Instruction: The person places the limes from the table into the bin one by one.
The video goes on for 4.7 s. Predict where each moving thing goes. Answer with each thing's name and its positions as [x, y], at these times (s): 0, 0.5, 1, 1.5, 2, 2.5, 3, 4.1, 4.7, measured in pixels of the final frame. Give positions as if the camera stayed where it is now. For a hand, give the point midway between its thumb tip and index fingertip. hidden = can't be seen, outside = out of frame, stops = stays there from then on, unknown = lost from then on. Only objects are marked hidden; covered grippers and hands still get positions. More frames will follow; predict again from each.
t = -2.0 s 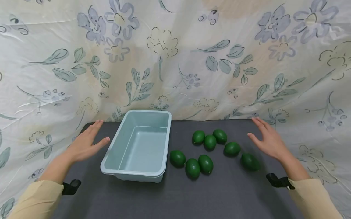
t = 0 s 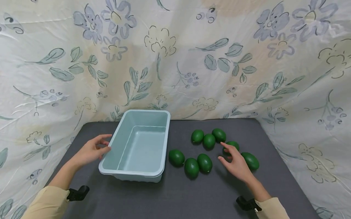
green lime: [205, 163] [205, 163] [205, 163] [205, 162] [206, 162] [209, 159] [211, 155] [200, 143] [192, 138]
right hand: [221, 151] [213, 157] [206, 159] [203, 162] [204, 162] [208, 158] [210, 154] [198, 142] [192, 137]

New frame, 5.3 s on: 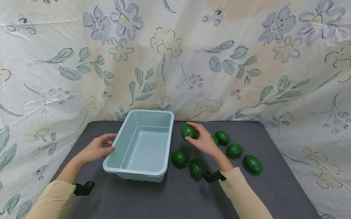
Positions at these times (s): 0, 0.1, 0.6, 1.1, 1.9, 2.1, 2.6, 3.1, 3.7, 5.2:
green lime: [188, 132] [186, 131] [178, 129] [170, 126] [156, 126] [154, 126] [146, 125] [144, 127] [155, 139] [155, 139]
right hand: [187, 131] [185, 130] [178, 127] [170, 124] [157, 123] [154, 124] [148, 123] [145, 124] [148, 122] [183, 142]

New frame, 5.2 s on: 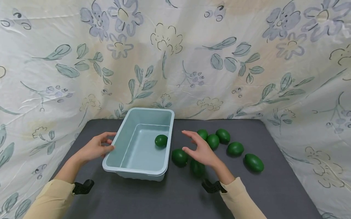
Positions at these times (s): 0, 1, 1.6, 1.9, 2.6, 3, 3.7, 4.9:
green lime: [197, 168] [197, 168] [198, 167] [198, 167] [199, 161] [198, 157] [195, 146] [185, 132]
right hand: [183, 141] [195, 161] [195, 166] [196, 166] [197, 159] [195, 155] [194, 144] [185, 129]

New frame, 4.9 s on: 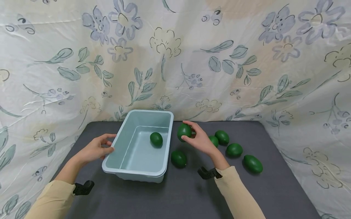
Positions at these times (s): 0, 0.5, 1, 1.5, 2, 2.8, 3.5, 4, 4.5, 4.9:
green lime: [184, 133] [175, 126] [167, 124] [159, 124] [152, 123] [144, 126] [140, 145] stops
right hand: [184, 130] [175, 124] [166, 121] [158, 121] [150, 120] [142, 123] [143, 121] [152, 121] [166, 124] [177, 129]

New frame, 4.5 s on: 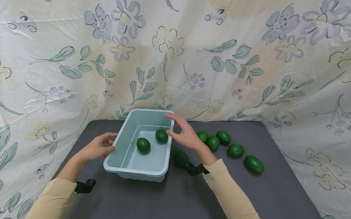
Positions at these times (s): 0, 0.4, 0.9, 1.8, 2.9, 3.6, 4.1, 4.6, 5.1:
green lime: [180, 158] [180, 158] [180, 158] [180, 158] [181, 157] [184, 150] [186, 144] [187, 137] [185, 133]
right hand: [167, 124] [178, 129] [181, 139] [178, 152] [178, 155] [181, 148] [183, 142] [184, 134] [183, 130]

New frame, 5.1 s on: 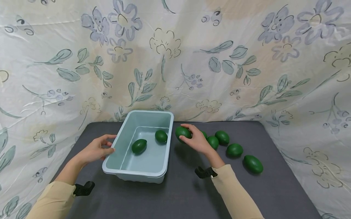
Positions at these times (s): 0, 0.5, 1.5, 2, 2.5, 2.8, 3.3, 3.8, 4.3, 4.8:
green lime: [183, 133] [180, 129] [168, 123] [158, 123] [151, 126] [148, 127] [131, 168] stops
right hand: [182, 131] [179, 126] [165, 121] [156, 121] [148, 122] [145, 124] [143, 125] [148, 125] [159, 128] [176, 132]

